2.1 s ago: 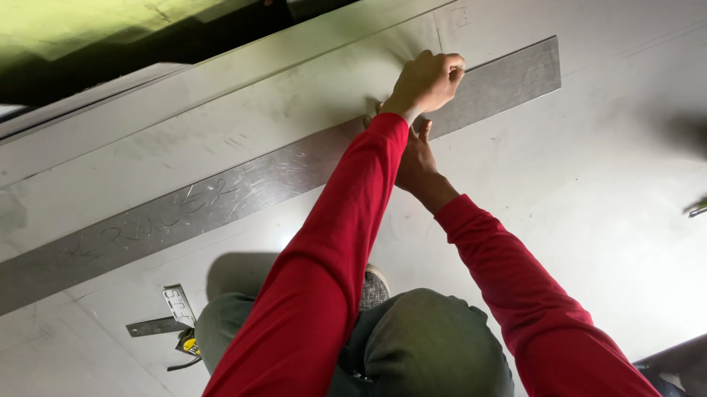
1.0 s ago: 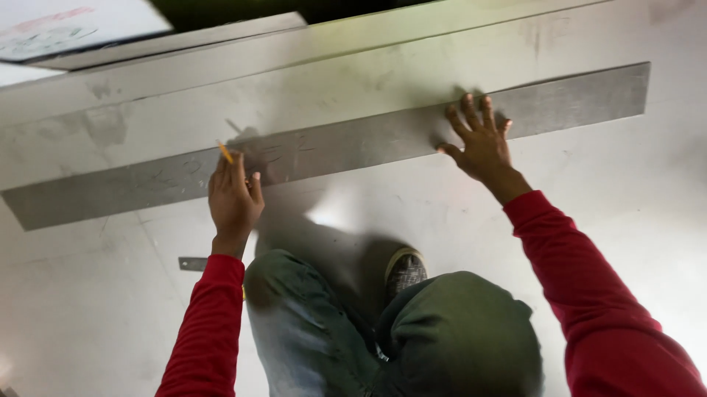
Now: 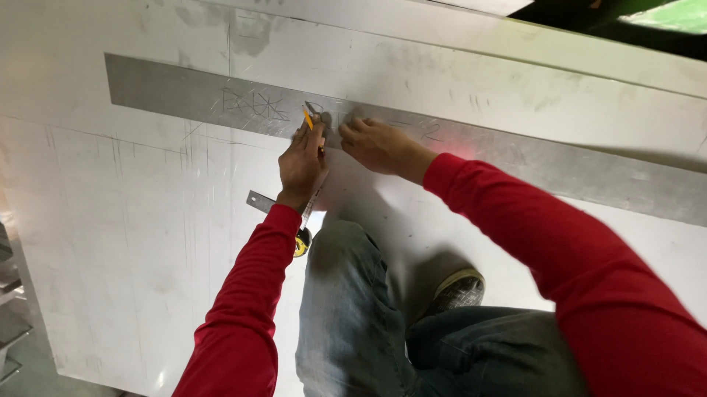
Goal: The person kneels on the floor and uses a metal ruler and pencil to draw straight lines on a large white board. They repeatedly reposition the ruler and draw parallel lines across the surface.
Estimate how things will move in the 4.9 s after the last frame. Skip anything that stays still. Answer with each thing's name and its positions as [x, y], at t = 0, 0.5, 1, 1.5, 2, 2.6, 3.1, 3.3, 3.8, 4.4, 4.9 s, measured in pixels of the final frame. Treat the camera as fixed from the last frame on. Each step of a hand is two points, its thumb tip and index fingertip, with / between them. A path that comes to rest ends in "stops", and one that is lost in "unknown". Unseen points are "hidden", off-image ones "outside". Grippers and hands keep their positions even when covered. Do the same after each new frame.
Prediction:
long metal ruler: [464, 146] [462, 151] [469, 154] [468, 149] [466, 148] [458, 149] [457, 148] [461, 131] [477, 112] [478, 110] [486, 111]
yellow pencil: [310, 122] [288, 97] [284, 89] [190, 71] [216, 77] [290, 115] [337, 104] [342, 91] [354, 70] [354, 68] [352, 64]
left hand: [321, 141]/[321, 125] [289, 92]/[295, 88] [287, 89]/[294, 91] [194, 69]/[202, 70] [223, 77]/[230, 74] [306, 122]/[300, 105] [345, 160]/[349, 99] [350, 143]/[353, 86] [363, 124]/[365, 63] stops
right hand: [362, 151]/[348, 143] [347, 151]/[322, 135] [346, 140]/[312, 130] [357, 138]/[313, 129] [356, 135]/[314, 128] [373, 167]/[335, 151] [555, 196]/[591, 159] [567, 183]/[602, 143] [588, 162]/[631, 113] [586, 161]/[634, 114] [590, 163]/[633, 119]

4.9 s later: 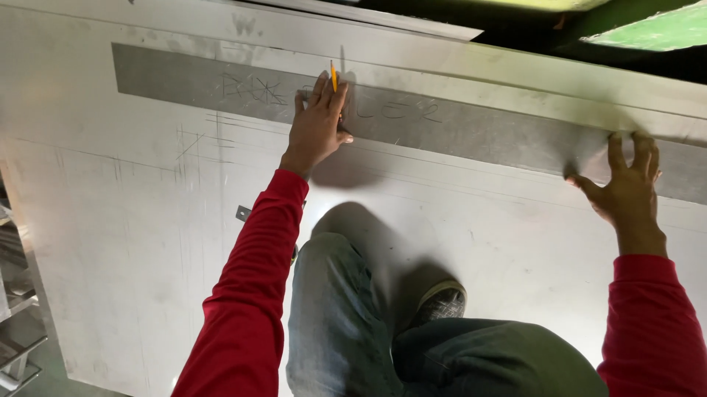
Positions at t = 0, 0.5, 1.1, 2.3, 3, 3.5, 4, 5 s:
long metal ruler: [464, 129] [464, 132] [464, 134] [446, 129] [463, 130] stops
yellow pencil: [336, 86] [335, 88] [330, 89] [318, 96] [314, 93] stops
left hand: [351, 139]/[344, 83] [350, 140]/[344, 88] [351, 144]/[341, 85] [335, 143]/[330, 87] [333, 139]/[322, 89] stops

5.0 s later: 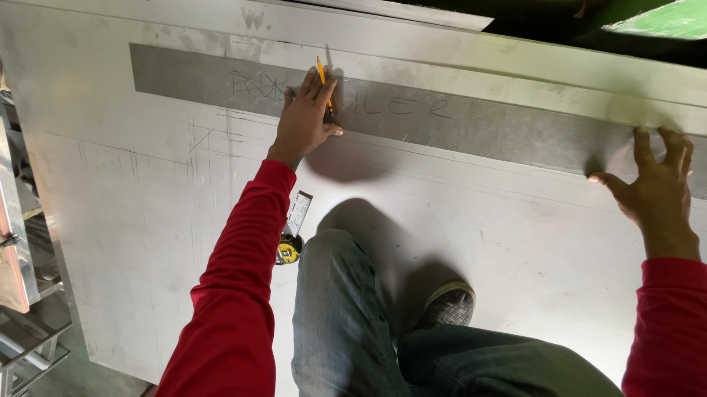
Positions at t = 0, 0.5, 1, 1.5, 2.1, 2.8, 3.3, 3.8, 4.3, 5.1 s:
yellow pencil: [325, 84] [325, 83] [326, 88] [322, 87] [405, 78] [522, 98] [599, 112] [389, 92] [317, 105] [254, 65]
left hand: [341, 133]/[333, 79] [341, 131]/[334, 80] [343, 133]/[340, 81] [340, 133]/[330, 83] [427, 124]/[419, 68] outside [604, 109]/[602, 114] [401, 116]/[402, 96] [332, 127]/[329, 106] [252, 59]/[266, 59]
right hand: [591, 177]/[635, 133] [591, 177]/[635, 133] [589, 169]/[637, 125] [585, 174]/[633, 129] [587, 168]/[630, 126] [600, 173]/[607, 147] [579, 167]/[620, 127] [587, 167]/[624, 126] [497, 138]/[500, 111] [307, 129]/[298, 91]

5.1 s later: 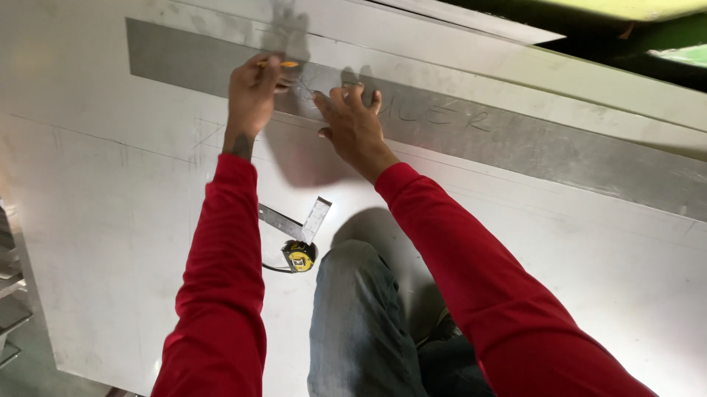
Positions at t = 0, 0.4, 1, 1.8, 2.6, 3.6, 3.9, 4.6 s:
long metal ruler: [508, 140] [509, 141] [509, 139] [502, 138] [509, 126] [498, 122] [505, 123] [505, 124]
yellow pencil: [278, 64] [298, 55] [204, 33] [321, 85] [326, 65] [323, 70] [324, 65] [325, 63]
left hand: [279, 58]/[289, 57] [302, 54]/[311, 58] [205, 37]/[222, 40] [333, 133]/[330, 73] [340, 119]/[331, 55] [332, 117]/[336, 59] [334, 113]/[334, 57] [336, 112]/[335, 54]
right hand: [324, 134]/[318, 93] [320, 136]/[314, 92] [322, 139]/[314, 94] [594, 197]/[643, 156] [611, 182]/[672, 135] [617, 177]/[663, 135] [622, 179]/[677, 131] [621, 179]/[678, 135]

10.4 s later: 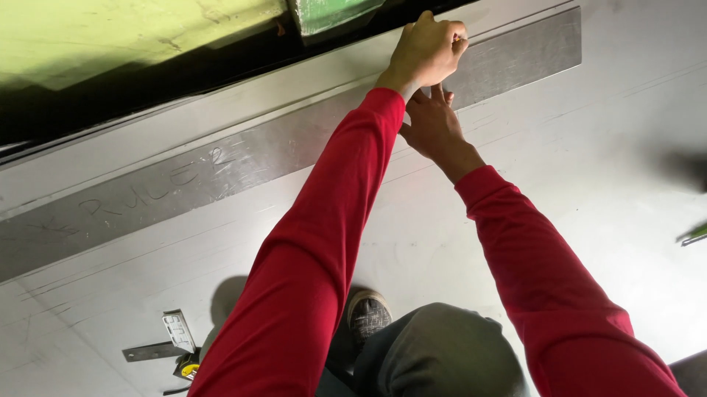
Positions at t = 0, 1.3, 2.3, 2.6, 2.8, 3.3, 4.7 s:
long metal ruler: [260, 154] [258, 154] [241, 162] [256, 156] [257, 154] [258, 154] [263, 151]
yellow pencil: hidden hidden hidden [73, 243] [77, 238] [80, 229] outside
left hand: [458, 40]/[456, 54] [426, 57]/[423, 68] [312, 119]/[313, 92] [108, 246]/[76, 227] [112, 243]/[83, 224] [118, 236]/[87, 220] outside
right hand: [394, 122]/[398, 108] [384, 127]/[388, 88] [382, 128]/[378, 82] [378, 132]/[378, 82] [377, 132]/[377, 80] [189, 230]/[139, 212] [163, 251]/[117, 222]

